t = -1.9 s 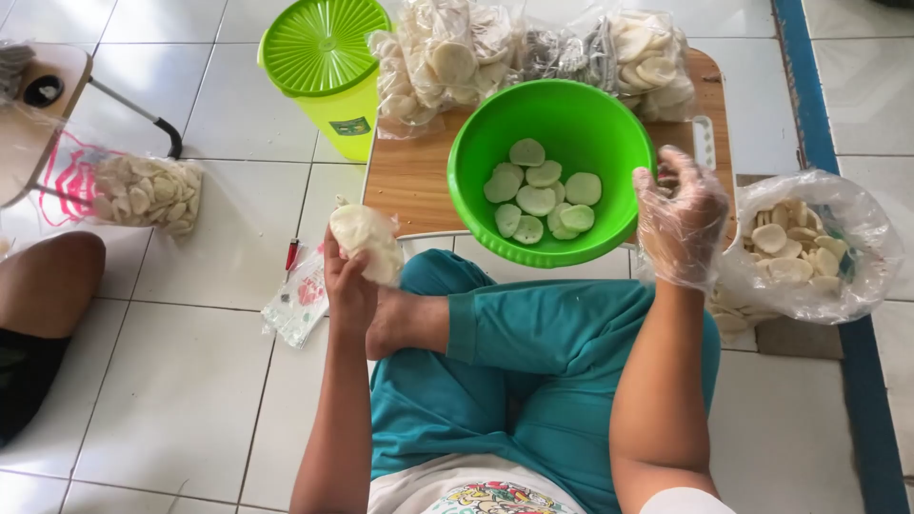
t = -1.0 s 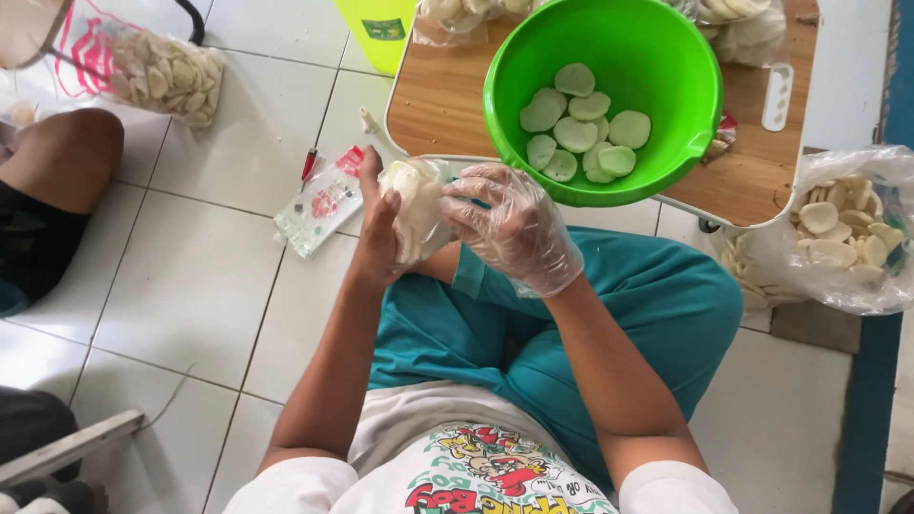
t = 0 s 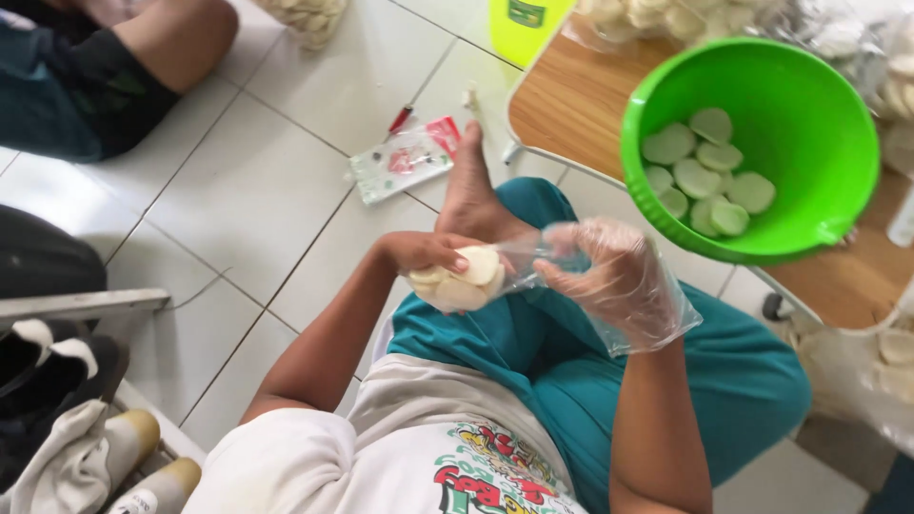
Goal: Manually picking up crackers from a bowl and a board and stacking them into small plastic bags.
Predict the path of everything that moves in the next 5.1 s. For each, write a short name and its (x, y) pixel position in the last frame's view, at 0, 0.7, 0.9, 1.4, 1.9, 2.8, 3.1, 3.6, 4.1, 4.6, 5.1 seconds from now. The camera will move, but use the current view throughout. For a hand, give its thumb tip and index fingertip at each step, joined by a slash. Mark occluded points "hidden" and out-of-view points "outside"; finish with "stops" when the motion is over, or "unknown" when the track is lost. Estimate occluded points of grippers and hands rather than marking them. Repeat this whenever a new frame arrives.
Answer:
small clear plastic bag of crackers: (471, 274) (457, 296) (455, 306) (435, 161) (488, 186) (499, 209) (509, 226) (526, 189) (523, 177) (523, 167) (526, 168)
left hand: (463, 259)/(492, 248) (455, 282)/(481, 276) (449, 291)/(479, 287) (428, 192)/(433, 130) (478, 229)/(492, 155) (478, 247)/(495, 179) (491, 269)/(503, 195) (534, 238)/(522, 161) (547, 218)/(527, 148) (544, 218)/(525, 150) (540, 220)/(524, 154)
right hand: (532, 264)/(546, 241) (503, 286)/(509, 246) (537, 255)/(544, 253) (560, 237)/(568, 199) (594, 209)/(601, 171) (603, 206)/(610, 176) (590, 210)/(595, 206) (740, 144)/(738, 136) (728, 135)/(746, 110) (705, 171)/(722, 142) (710, 158)/(705, 151)

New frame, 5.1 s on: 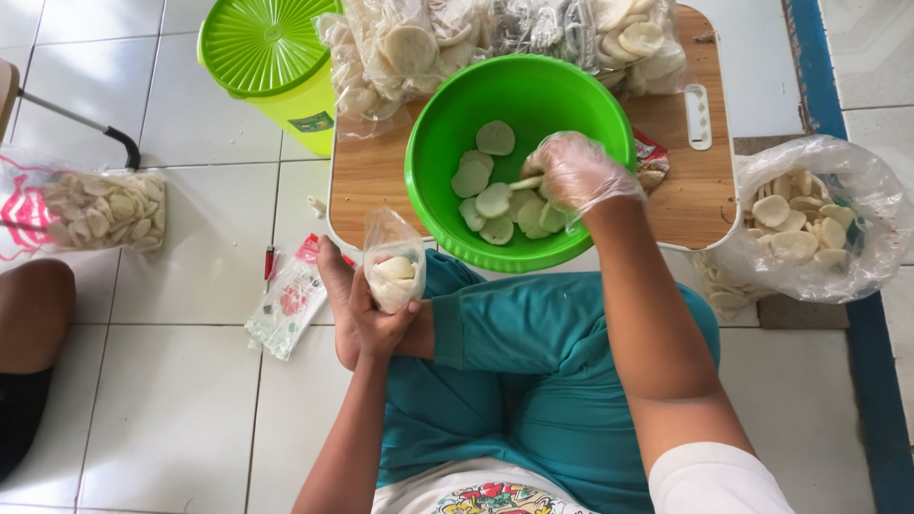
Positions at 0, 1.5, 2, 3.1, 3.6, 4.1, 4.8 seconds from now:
small clear plastic bag of crackers: (394, 271) (416, 283) (418, 286) (400, 292) (397, 294) (399, 302) (408, 293)
round white cracker: (527, 183) (424, 269) (417, 279) hidden hidden hidden hidden
left hand: (431, 308)/(387, 258) (426, 313)/(406, 266) (414, 315)/(408, 270) (391, 336)/(400, 268) (386, 343)/(398, 266) (407, 339)/(406, 272) (407, 327)/(410, 273)
right hand: (527, 183)/(521, 177) (439, 311)/(425, 267) (430, 314)/(426, 278) (397, 329)/(407, 302) (410, 315)/(402, 301) (402, 315)/(396, 308) (436, 318)/(431, 312)

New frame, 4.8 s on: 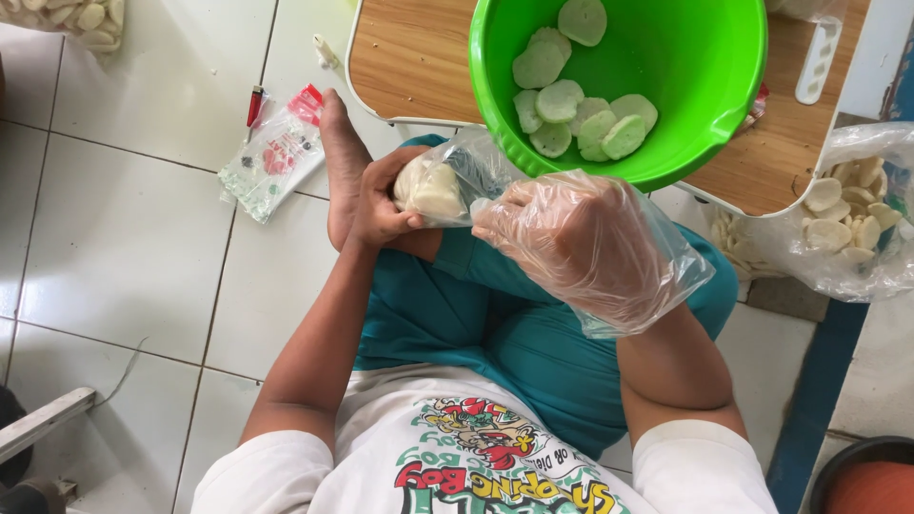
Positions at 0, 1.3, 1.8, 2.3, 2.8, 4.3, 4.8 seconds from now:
small clear plastic bag of crackers: (446, 183) (381, 163) (369, 164) (352, 171) (388, 179) (398, 173) (390, 168)
round white cracker: hidden hidden hidden hidden hidden (397, 123) (369, 151)
left hand: (426, 224)/(436, 158) (425, 199)/(373, 137) (358, 157)/(384, 126) (337, 158)/(401, 151) (324, 178)/(376, 143) (340, 186)/(362, 142) (337, 182)/(356, 137)
right hand: (493, 224)/(491, 216) (378, 199)/(384, 192) (311, 154)/(315, 138) (312, 186)/(306, 160) (408, 117)/(427, 89) (415, 132)/(400, 111) (398, 160)/(385, 148)

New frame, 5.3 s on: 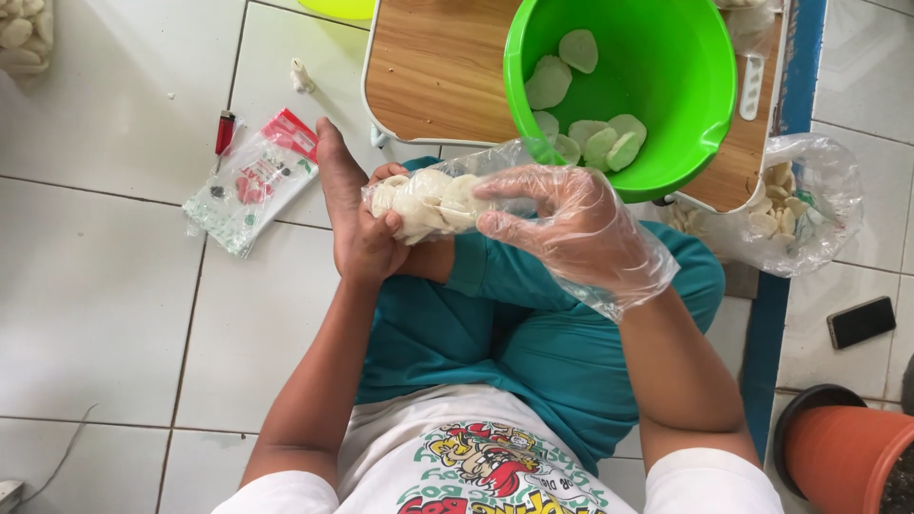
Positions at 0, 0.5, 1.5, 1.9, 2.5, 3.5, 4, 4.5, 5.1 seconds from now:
small clear plastic bag of crackers: (443, 200) (442, 200) (439, 200) (442, 203) (452, 209) (445, 213) (455, 206) (468, 205) (429, 199)
left hand: (390, 221)/(398, 171) (393, 218)/(403, 165) (391, 208)/(379, 166) (396, 217)/(358, 142) (404, 219)/(342, 127) (397, 217)/(338, 130) (400, 225)/(342, 123) (370, 190)/(451, 164) (361, 145)/(350, 111)
right hand: (486, 222)/(479, 196) (486, 199)/(475, 182) (469, 208)/(480, 192) (473, 209)/(469, 196) (499, 218)/(492, 205) (491, 231)/(474, 214) (516, 220)/(512, 224) (511, 238)/(473, 220) (483, 237)/(464, 230)

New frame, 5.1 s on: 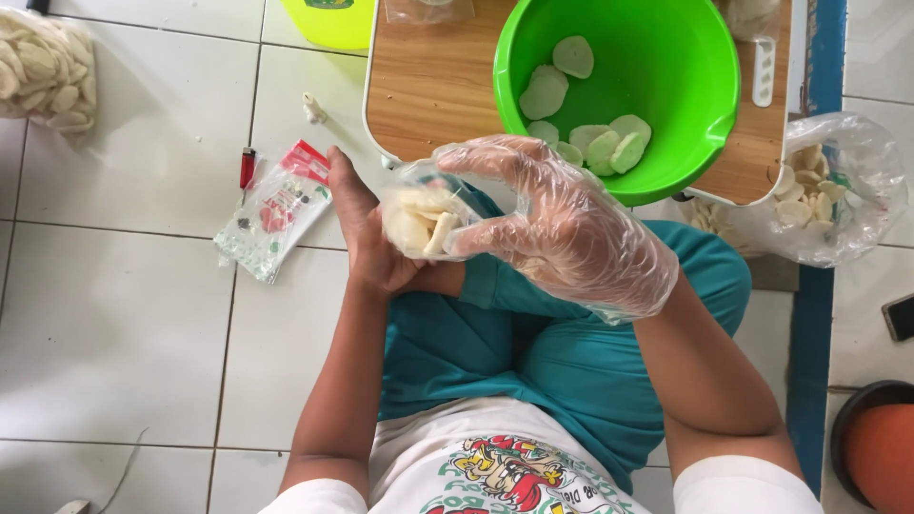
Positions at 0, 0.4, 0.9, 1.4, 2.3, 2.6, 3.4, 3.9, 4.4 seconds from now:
small clear plastic bag of crackers: (426, 217) (435, 230) (440, 218) (434, 222) (448, 208) (454, 211) stops
oval white cracker: hidden hidden (618, 152) (612, 133) (617, 175) (535, 203) (476, 225) (469, 228) (466, 236)
left hand: (362, 173)/(351, 142) (389, 222)/(338, 153) (350, 209)/(404, 162) (375, 217)/(353, 146) (388, 213)/(346, 148) (392, 217)/(347, 146) (396, 211)/(359, 158) (379, 207)/(428, 200) (381, 202)/(426, 189)
right hand: (472, 248)/(451, 243) (514, 226)/(501, 211) (614, 156)/(610, 126) (626, 143)/(637, 157) (632, 181)/(643, 176) (567, 213)/(549, 203) (501, 246)/(488, 227) (496, 225)/(485, 212) (500, 227)/(482, 223)

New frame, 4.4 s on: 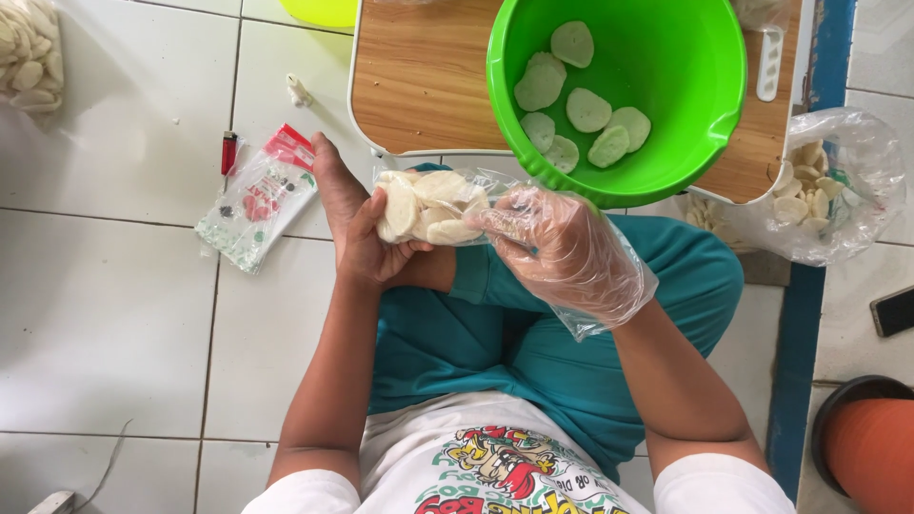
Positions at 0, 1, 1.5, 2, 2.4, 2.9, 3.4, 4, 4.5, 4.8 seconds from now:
small clear plastic bag of crackers: (443, 208) (444, 205) (444, 211) (447, 202) (451, 209) (461, 214) (441, 183) (428, 167) stops
oval white cracker: (453, 231) (450, 229) (450, 241) (446, 230) (450, 237) (461, 241) (443, 211) (438, 190) stops
left hand: (369, 188)/(416, 175) (369, 187)/(412, 168) (374, 189)/(410, 169) (371, 193)/(406, 164) (384, 206)/(411, 168) (394, 206)/(419, 173) (366, 203)/(324, 129) (366, 202)/(322, 125) (373, 197)/(323, 127) (372, 196)/(324, 124)
right hand: (489, 222)/(470, 219) (490, 219)/(475, 229) (481, 228)/(479, 237) (529, 236)/(530, 236) (527, 216)/(518, 171) (541, 183)/(545, 172) (610, 122)/(616, 80) (590, 135)/(606, 109) (584, 124)/(599, 91) (598, 109)/(610, 105)

